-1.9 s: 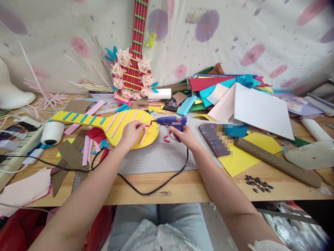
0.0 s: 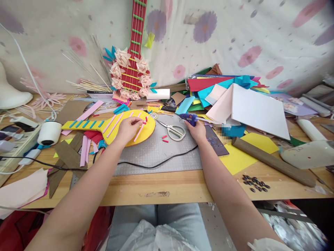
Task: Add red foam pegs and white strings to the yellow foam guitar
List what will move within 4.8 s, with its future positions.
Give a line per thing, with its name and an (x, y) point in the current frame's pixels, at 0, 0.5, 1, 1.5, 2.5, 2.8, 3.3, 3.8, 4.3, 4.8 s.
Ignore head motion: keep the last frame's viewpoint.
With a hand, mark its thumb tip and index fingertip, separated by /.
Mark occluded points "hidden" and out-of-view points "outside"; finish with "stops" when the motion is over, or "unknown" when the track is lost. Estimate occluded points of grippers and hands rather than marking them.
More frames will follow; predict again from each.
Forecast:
small red foam peg: (144, 123) (145, 118) (145, 116) (147, 117) (149, 127) stops
left hand: (143, 121)/(143, 122) (144, 119)/(147, 109) (143, 118)/(147, 107) (144, 117)/(148, 109) (142, 128)/(139, 118) stops
right hand: (185, 121)/(190, 123) (184, 129)/(189, 128) (148, 121)/(146, 116) (149, 119)/(150, 117) (152, 129)/(154, 130) (150, 129)/(153, 130) (150, 129)/(153, 130) (154, 128)/(155, 128) (150, 129)/(150, 131) (150, 129)/(149, 131)

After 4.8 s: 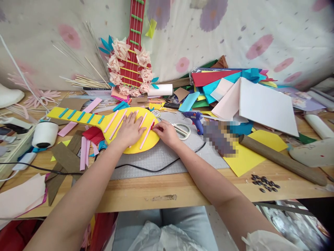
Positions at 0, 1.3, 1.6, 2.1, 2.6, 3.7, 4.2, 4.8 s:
left hand: (144, 127)/(142, 117) (146, 129)/(142, 117) (146, 128)/(143, 117) (147, 129)/(149, 124) (147, 129)/(150, 124) (147, 129)/(149, 125) (147, 129)/(150, 124) (141, 121)/(141, 112)
right hand: (154, 129)/(153, 130) (158, 126)/(158, 127) (159, 124)/(158, 125) (155, 125)/(154, 126) (155, 125)/(154, 126) (153, 129)/(152, 130) (154, 129)/(153, 130) (170, 140)/(173, 140)

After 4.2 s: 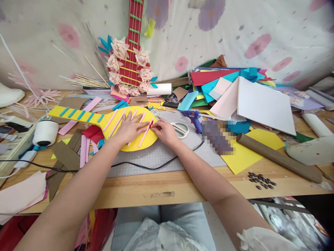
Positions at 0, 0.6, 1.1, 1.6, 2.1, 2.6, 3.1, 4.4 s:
small red foam peg: hidden (167, 136) (170, 131) (172, 134) (171, 134) (169, 134) (171, 135) (167, 126)
left hand: (146, 128)/(148, 123) (140, 120)/(140, 111) (164, 130)/(165, 122) (171, 130)/(171, 135) (171, 131)/(169, 134) (167, 129)/(170, 133) (171, 131)/(170, 134) (168, 123)/(167, 126)
right hand: (153, 127)/(152, 129) (168, 138)/(171, 138) (171, 133)/(171, 133) (174, 134)/(175, 134) (173, 134)/(175, 134) (172, 134)/(174, 134) (172, 135)/(174, 135) (195, 119)/(193, 123)

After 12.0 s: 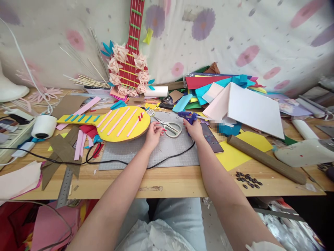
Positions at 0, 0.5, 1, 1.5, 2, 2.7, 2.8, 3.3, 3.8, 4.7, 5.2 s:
small red foam peg: (162, 126) (163, 128) (164, 128) (152, 126) (147, 122) (138, 118) (138, 117) (140, 116) (142, 120) (146, 122) (146, 123)
left hand: (163, 127)/(160, 124) (164, 129)/(162, 125) (163, 132)/(166, 120) (148, 124)/(155, 112) (142, 118)/(152, 109) (135, 116)/(140, 107) (135, 115)/(140, 105) (133, 109)/(137, 99) (122, 119)/(125, 115) (127, 120)/(129, 116) (128, 120)/(129, 115)
right hand: (183, 119)/(185, 123) (183, 123)/(188, 122) (167, 129)/(170, 132) (151, 126)/(152, 127) (146, 121)/(147, 124) (136, 119)/(137, 122) (136, 118)/(136, 121) (140, 115)/(142, 117) (141, 119)/(143, 121) (146, 121)/(146, 122) (146, 122)/(146, 123)

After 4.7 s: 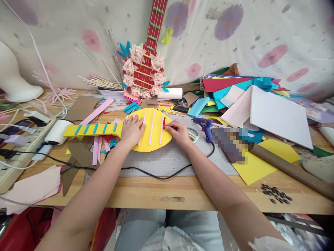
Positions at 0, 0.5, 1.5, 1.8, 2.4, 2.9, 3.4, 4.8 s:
right hand: (165, 126)/(164, 127) (165, 127)/(164, 128) (166, 129)/(165, 130) (166, 129)/(165, 131) (168, 129)/(166, 129) (168, 126)/(164, 127) (166, 128)/(164, 130) (179, 130)/(177, 129)

